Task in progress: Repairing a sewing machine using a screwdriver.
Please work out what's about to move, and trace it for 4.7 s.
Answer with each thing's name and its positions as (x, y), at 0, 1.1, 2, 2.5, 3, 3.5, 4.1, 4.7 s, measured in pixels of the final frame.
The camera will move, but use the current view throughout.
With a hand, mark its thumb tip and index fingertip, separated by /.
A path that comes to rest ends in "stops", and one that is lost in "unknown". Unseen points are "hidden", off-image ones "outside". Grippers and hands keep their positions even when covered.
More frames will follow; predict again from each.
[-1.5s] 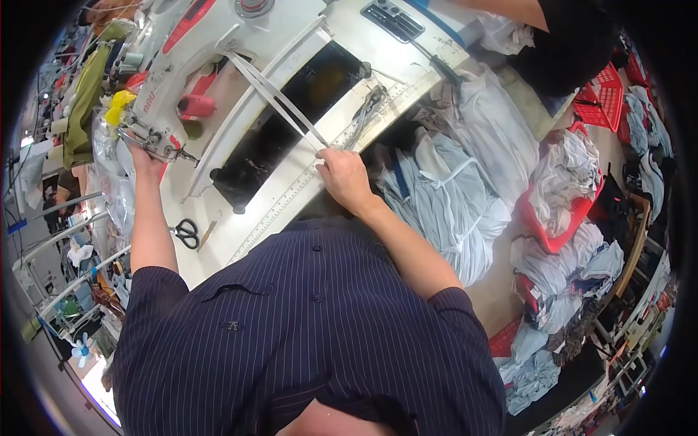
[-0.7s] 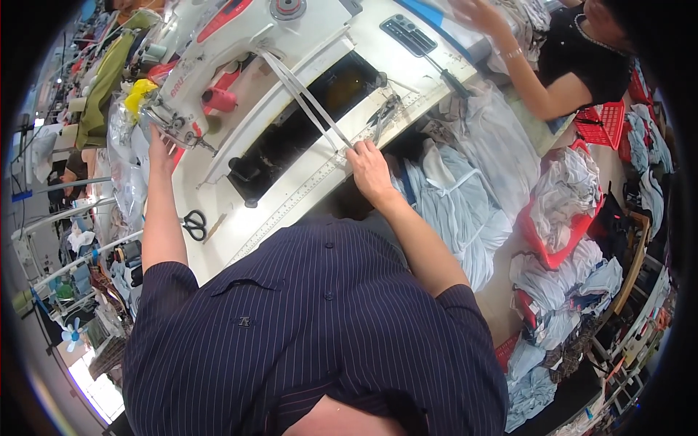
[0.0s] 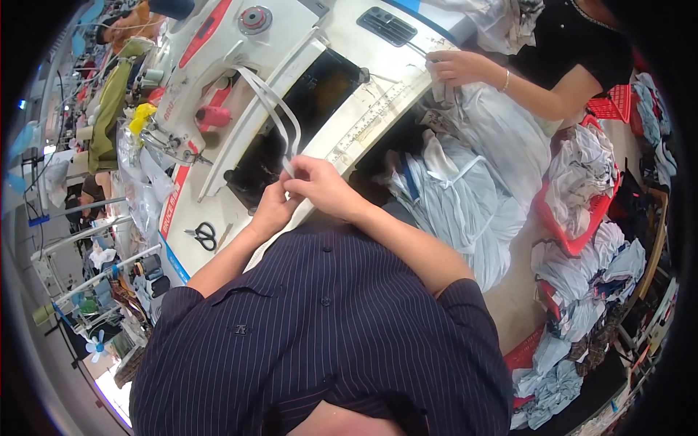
white fabric strap: (279, 113) (276, 113) (218, 95) (253, 80) stops
black-handled screwdriver: (428, 56) hidden (378, 20) (389, 20) (415, 23) (457, 122) (361, 116) (343, 108)
left hand: (304, 195)/(301, 176) (273, 185)/(289, 190) (134, 108)/(152, 104) (216, 123)/(216, 124) (206, 162)/(203, 158) (303, 222)/(303, 217) (305, 214)/(305, 212) (304, 214)/(303, 214)
right hand: (289, 184)/(288, 180) (371, 151)/(371, 143) (388, 37)/(387, 27) (403, 31)/(400, 26) (423, 31)/(422, 20) (462, 139)/(468, 119) (378, 121)/(378, 109) (350, 109)/(350, 102)

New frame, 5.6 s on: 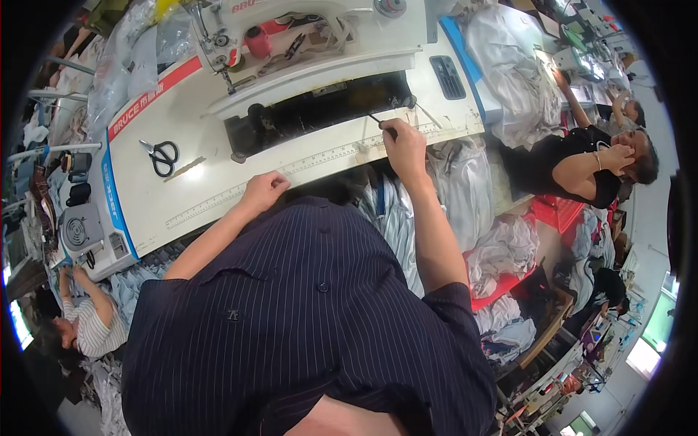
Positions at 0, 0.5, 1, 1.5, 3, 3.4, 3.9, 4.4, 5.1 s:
black-handled screwdriver: (386, 128) (398, 115) (388, 124) (392, 119) (344, 153) (264, 150) (258, 161) (262, 146) (354, 136)
left hand: (287, 184)/(283, 183) (288, 184)/(284, 183) (288, 184)/(284, 183) (287, 183)/(282, 184) (223, 189)/(220, 197) stops
right hand: (387, 131)/(388, 125) (399, 123)/(399, 116) (392, 131)/(391, 125) (395, 130)/(395, 123) (351, 166)/(351, 159) (269, 157)/(266, 152) (264, 166)/(264, 163) (266, 160)/(261, 156) (361, 146)/(360, 140)

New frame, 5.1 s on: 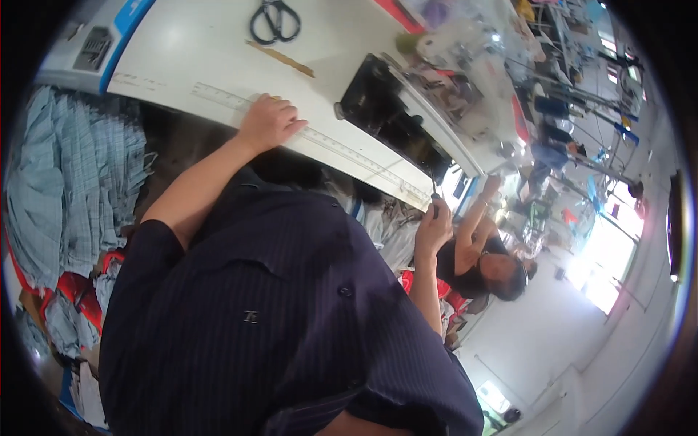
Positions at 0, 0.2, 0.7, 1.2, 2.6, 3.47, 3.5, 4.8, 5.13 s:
black-handled screwdriver: (435, 196) (438, 194) (432, 187) (427, 191) (406, 201) (386, 156) (386, 157) (438, 181) (435, 178)
left hand: (304, 123)/(288, 122) (305, 122)/(290, 122) (300, 121)/(284, 119) (298, 128)/(283, 123) (314, 124)/(310, 112) (317, 122)/(313, 111) (317, 122)/(313, 111) (309, 119)/(307, 110) (310, 117)/(306, 108)
right hand: (434, 205)/(436, 202) (436, 200)/(438, 196) (430, 192)/(433, 189) (426, 196)/(428, 194) (408, 211)/(420, 215) (386, 168)/(397, 175) (386, 168)/(396, 175) (435, 172)/(439, 179) (430, 170)/(435, 177)

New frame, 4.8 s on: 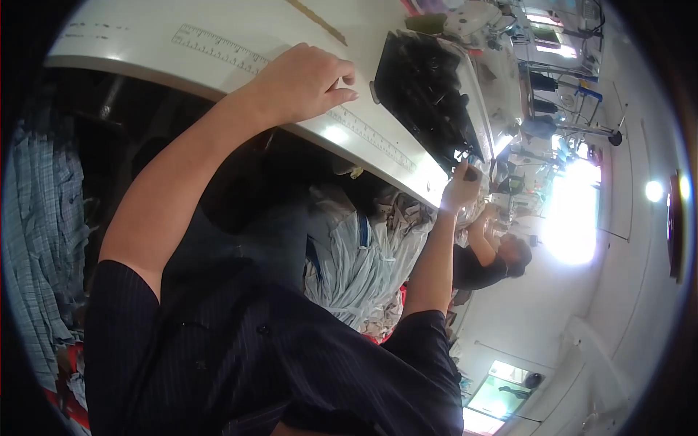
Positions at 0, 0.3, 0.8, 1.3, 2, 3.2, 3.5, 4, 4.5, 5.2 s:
black-handled screwdriver: (467, 168) (463, 166) (463, 183) (465, 149) (461, 154) (459, 181) (446, 181) (434, 181) (450, 155) (465, 152)
left hand: (354, 93)/(343, 83) (352, 92)/(341, 82) (351, 93)/(341, 83) (355, 93)/(345, 82) (350, 95)/(342, 83) (342, 87)/(335, 78) (341, 85)/(335, 77) (343, 87)/(335, 78) (345, 88)/(338, 79) (351, 89)/(342, 79)
right hand: (463, 159)/(466, 166) (457, 158)/(461, 165) (467, 192)/(479, 190) (461, 153)/(476, 150) (456, 160)/(473, 162) (457, 176)/(461, 179) (442, 186)/(452, 186) (422, 193)/(443, 194) (435, 170)/(460, 170) (454, 158)/(473, 161)

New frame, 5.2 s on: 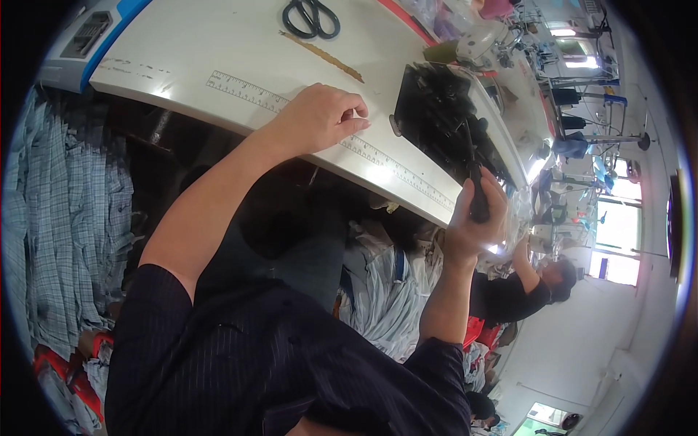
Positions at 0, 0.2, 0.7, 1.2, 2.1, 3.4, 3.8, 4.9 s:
black-handled screwdriver: (476, 174) (472, 175) (484, 206) (497, 211) (470, 172) (455, 190) (449, 157) (472, 199)
left hand: (364, 124)/(357, 116) (365, 125)/(357, 117) (363, 124)/(355, 118) (365, 125)/(356, 119) (365, 123)/(356, 117) (360, 120)/(353, 115) (358, 119)/(350, 113) (352, 116)/(346, 112)
right hand: (466, 182)/(484, 182) (464, 183)/(480, 182) (484, 206)/(493, 208) (493, 203)/(498, 206) (465, 177)/(479, 177) (448, 200)/(464, 198) (439, 165)/(455, 165) (472, 203)/(480, 204)

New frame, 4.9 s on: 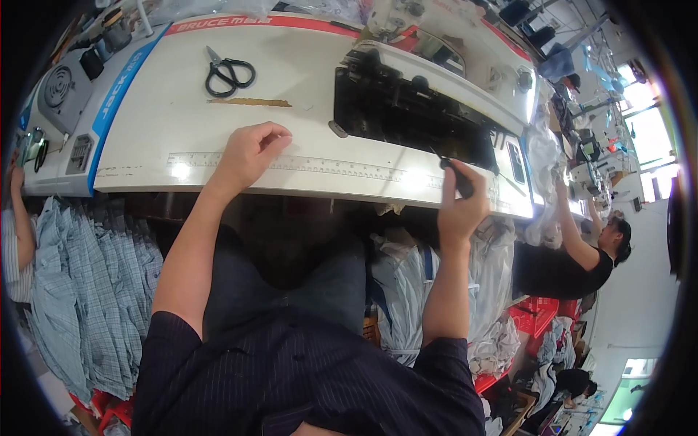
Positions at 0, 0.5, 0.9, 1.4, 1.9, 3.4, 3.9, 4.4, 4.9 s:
black-handled screwdriver: (447, 163) (480, 167) (478, 166) (479, 172) (482, 173) (401, 145) (415, 161) (465, 153) (395, 131)
right hand: (448, 169)/(459, 165) (477, 160)/(485, 164) (474, 157)/(478, 160) (477, 164)/(482, 168) (485, 165)/(488, 169) (395, 151)/(410, 145) (416, 169)/(427, 162) (456, 142)/(466, 147) (391, 142)/(406, 135)

